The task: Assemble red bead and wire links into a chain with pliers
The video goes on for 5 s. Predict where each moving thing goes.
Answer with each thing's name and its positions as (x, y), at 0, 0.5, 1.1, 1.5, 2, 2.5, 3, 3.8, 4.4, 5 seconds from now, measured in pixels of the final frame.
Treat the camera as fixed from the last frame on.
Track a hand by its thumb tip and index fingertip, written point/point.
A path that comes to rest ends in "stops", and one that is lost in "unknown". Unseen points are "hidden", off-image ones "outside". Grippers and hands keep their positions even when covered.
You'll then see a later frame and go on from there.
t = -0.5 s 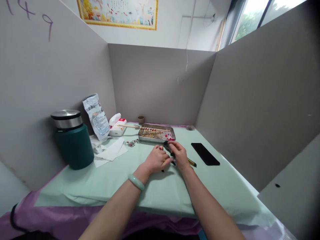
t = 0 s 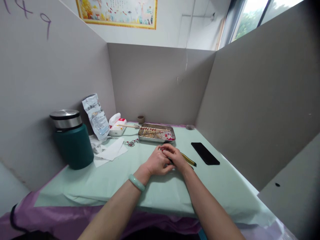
left hand: (174, 167)/(174, 170) (175, 169)/(177, 171) (175, 169)/(174, 168) (175, 166)/(175, 166) (169, 155)/(173, 155) (166, 149)/(166, 150) (163, 146)/(163, 147) (154, 137)/(163, 141) (145, 135)/(158, 140) (161, 145)/(162, 148)
right hand: (164, 152)/(161, 148) (164, 149)/(161, 149) (164, 151)/(163, 148) (169, 147)/(168, 145) (171, 143)/(170, 143) (167, 145)/(166, 147) (163, 149)/(163, 143) (163, 149)/(162, 146) (170, 144)/(169, 143) (163, 149)/(163, 147)

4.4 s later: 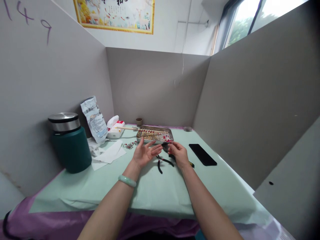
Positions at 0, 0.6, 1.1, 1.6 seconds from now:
wire ring with red bead: (162, 148) (160, 149) (158, 151) (156, 153)
left hand: (144, 137)/(156, 141) (160, 147)/(161, 150) (162, 150)/(161, 154) (142, 148)/(142, 150)
right hand: (168, 146)/(167, 144) (161, 151)/(162, 148) (159, 154)/(158, 150) (156, 156)/(153, 152)

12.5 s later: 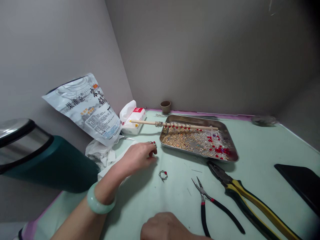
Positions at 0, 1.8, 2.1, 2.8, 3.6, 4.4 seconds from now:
left hand: (152, 158)/(155, 155) (165, 161)/(164, 164) (193, 218)/(190, 205) (193, 197)/(190, 191) outside/(136, 233) outside/(135, 236)

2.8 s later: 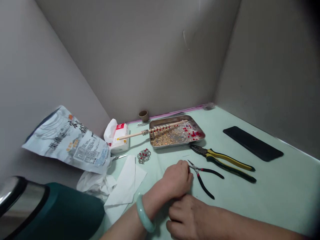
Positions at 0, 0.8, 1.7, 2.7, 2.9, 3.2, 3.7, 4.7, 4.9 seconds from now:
folded white tissue: (125, 187) (125, 187) (125, 187) (130, 178) (130, 179) (129, 180) (126, 181) (128, 178) (126, 177)
small orange-brown snack piece: hidden hidden hidden hidden (125, 191) (125, 191) (125, 191) (125, 200) (126, 201)
left hand: (192, 174)/(188, 172) outside/(165, 227) outside/(166, 227) (118, 199)/(124, 195) (115, 192)/(119, 187) (111, 193)/(113, 192) (109, 199)/(110, 194) (112, 196)/(114, 197) (113, 195)/(114, 197)
right hand: (175, 228)/(180, 231) (185, 238)/(177, 234) (186, 231)/(185, 239) unknown

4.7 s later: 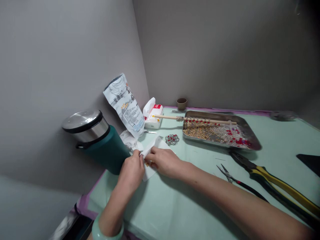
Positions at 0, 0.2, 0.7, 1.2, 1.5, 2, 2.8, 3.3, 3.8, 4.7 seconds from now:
folded white tissue: (154, 150) (153, 148) (153, 147) (155, 147) (151, 153) (151, 153) (158, 157) (163, 154) (150, 148) (154, 204)
left hand: (141, 156)/(141, 157) (141, 155)/(141, 158) (141, 156)/(141, 158) (140, 156)/(141, 159) (140, 156)/(141, 159) (141, 157)/(141, 160) (146, 161)/(147, 165) (156, 170)/(157, 168) (143, 161)/(144, 159) (131, 228)/(143, 230)
right hand: (151, 163)/(149, 163) (150, 164)/(149, 164) (148, 166)/(148, 166) (147, 167)/(145, 166) (152, 163)/(149, 162) (154, 169)/(153, 168) unknown

